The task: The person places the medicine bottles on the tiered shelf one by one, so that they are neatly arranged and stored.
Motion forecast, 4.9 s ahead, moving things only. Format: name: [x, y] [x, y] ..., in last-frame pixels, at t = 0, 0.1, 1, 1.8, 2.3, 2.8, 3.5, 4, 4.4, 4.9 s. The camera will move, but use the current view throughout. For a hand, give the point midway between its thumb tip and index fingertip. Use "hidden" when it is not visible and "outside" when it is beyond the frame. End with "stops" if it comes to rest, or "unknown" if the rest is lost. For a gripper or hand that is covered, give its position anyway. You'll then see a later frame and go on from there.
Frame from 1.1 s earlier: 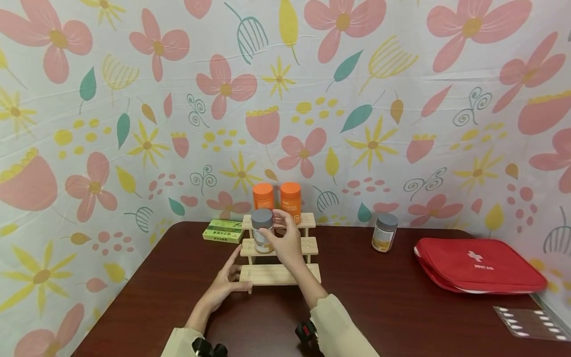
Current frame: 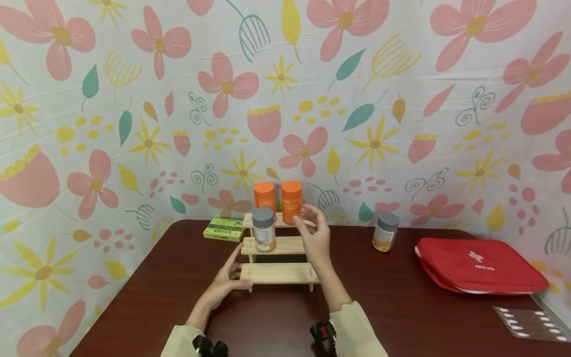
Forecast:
right hand: [309, 211] [313, 211] [344, 208] [386, 206] [405, 213] [402, 221] [400, 221] [400, 221] [401, 220] [399, 211]

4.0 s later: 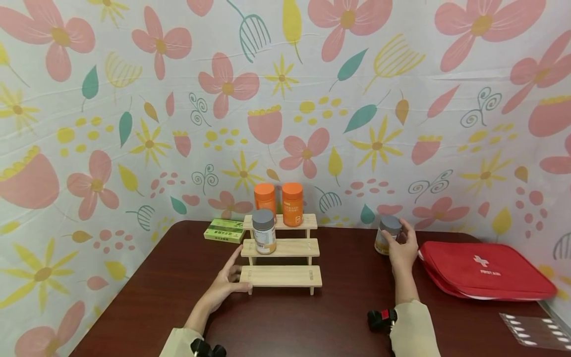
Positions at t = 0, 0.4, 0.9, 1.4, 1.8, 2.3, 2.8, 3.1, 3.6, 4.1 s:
gray-capped medicine bottle with white and yellow label: [387, 235] [387, 235] [385, 227] [384, 220] [376, 217] [359, 213] [331, 218] [316, 223] [299, 227] [295, 231]
right hand: [403, 224] [404, 223] [402, 214] [401, 208] [394, 204] [379, 201] [350, 206] [332, 210] [313, 214] [307, 218]

